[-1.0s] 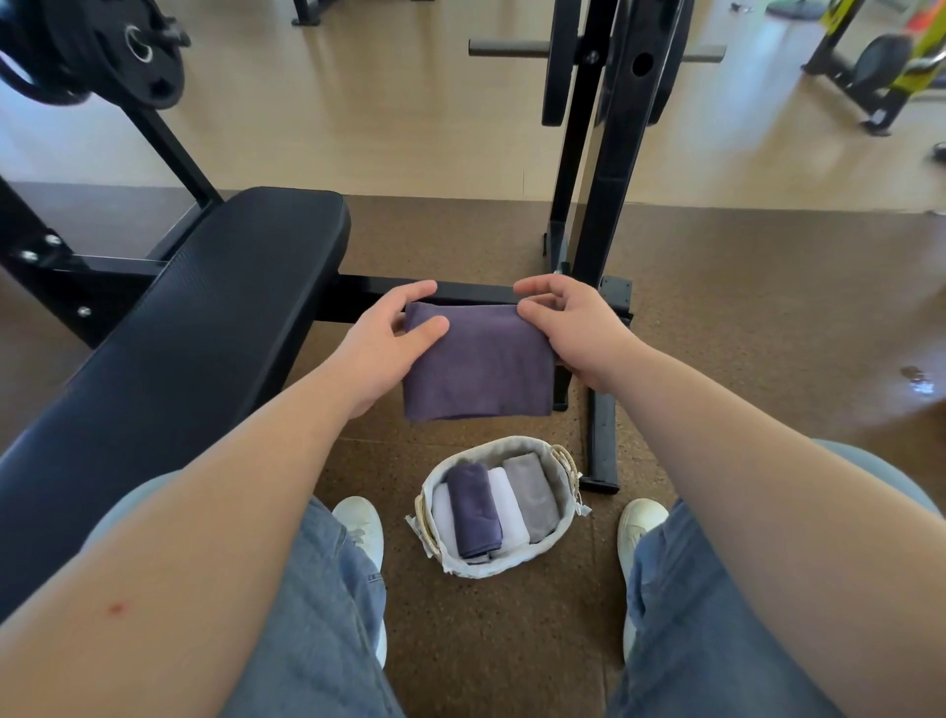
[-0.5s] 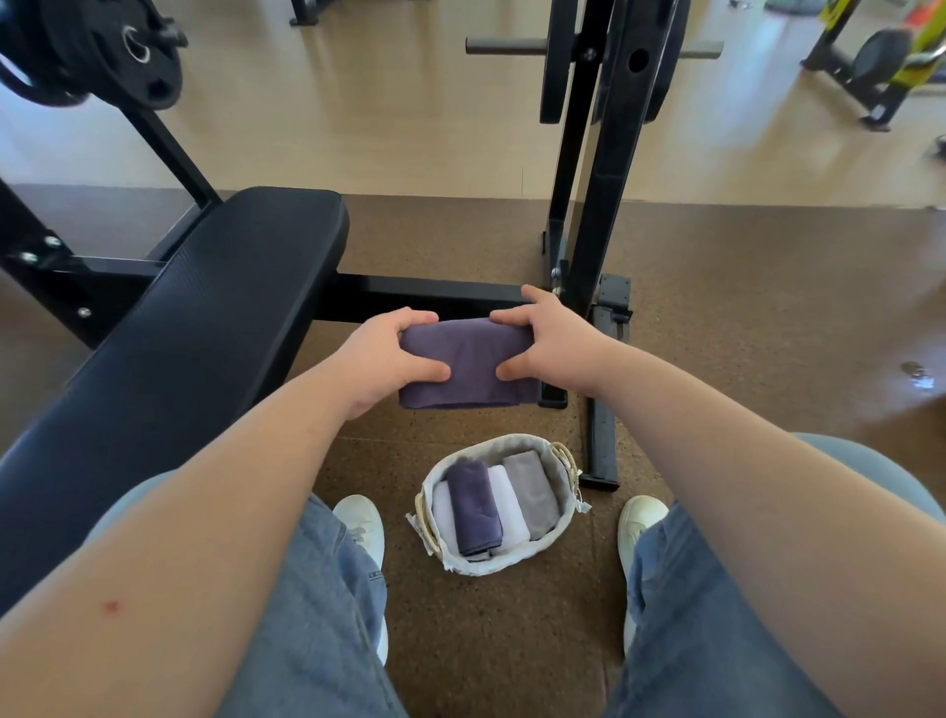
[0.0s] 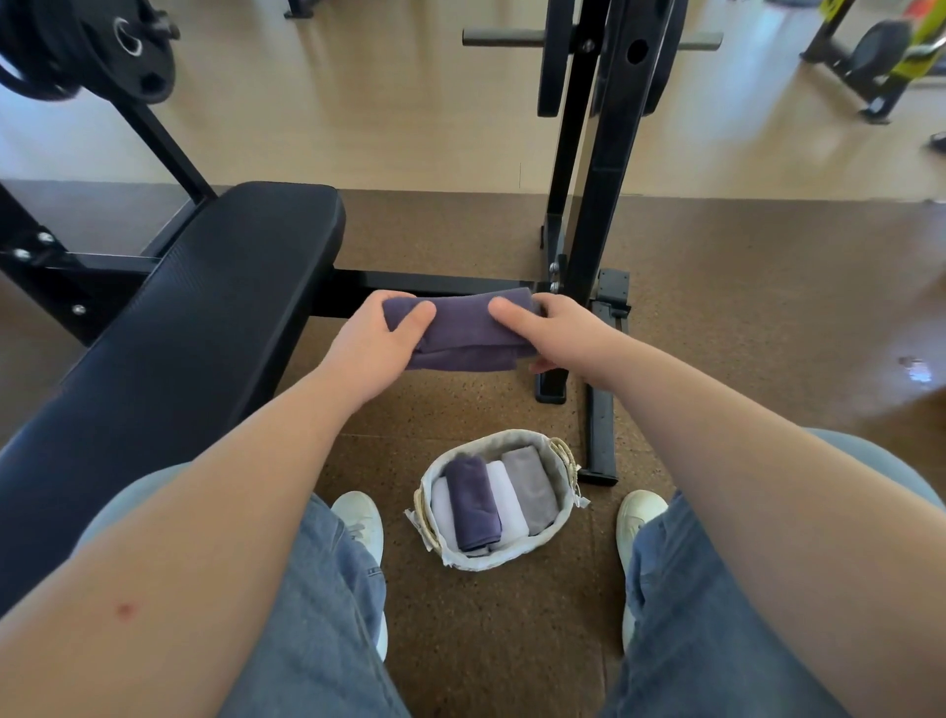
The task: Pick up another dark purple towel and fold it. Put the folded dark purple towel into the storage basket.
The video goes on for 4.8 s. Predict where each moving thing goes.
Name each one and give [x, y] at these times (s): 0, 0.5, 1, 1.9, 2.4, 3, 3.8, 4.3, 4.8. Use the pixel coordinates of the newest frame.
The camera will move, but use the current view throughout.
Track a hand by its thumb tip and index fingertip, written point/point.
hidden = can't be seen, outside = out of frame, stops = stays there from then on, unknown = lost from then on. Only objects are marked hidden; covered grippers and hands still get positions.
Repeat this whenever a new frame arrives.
dark purple towel: [461, 330] [468, 331] [448, 342] [492, 395] [516, 439] [515, 478] [511, 480] [521, 489] [517, 486]
left hand: [425, 300]/[409, 288] [433, 316]/[406, 295] [455, 312]/[454, 323] [489, 384]/[500, 398] [510, 421]/[510, 433] [509, 467]/[505, 435] [505, 493]/[501, 446] [508, 488]/[511, 453] [494, 519]/[485, 466]
right hand: [489, 302]/[500, 312] [491, 337]/[494, 310] [450, 351]/[473, 347] [500, 406]/[505, 409] [510, 447]/[519, 443] [525, 491]/[527, 447] [519, 515]/[511, 472] [530, 515]/[523, 498] [513, 505]/[501, 460]

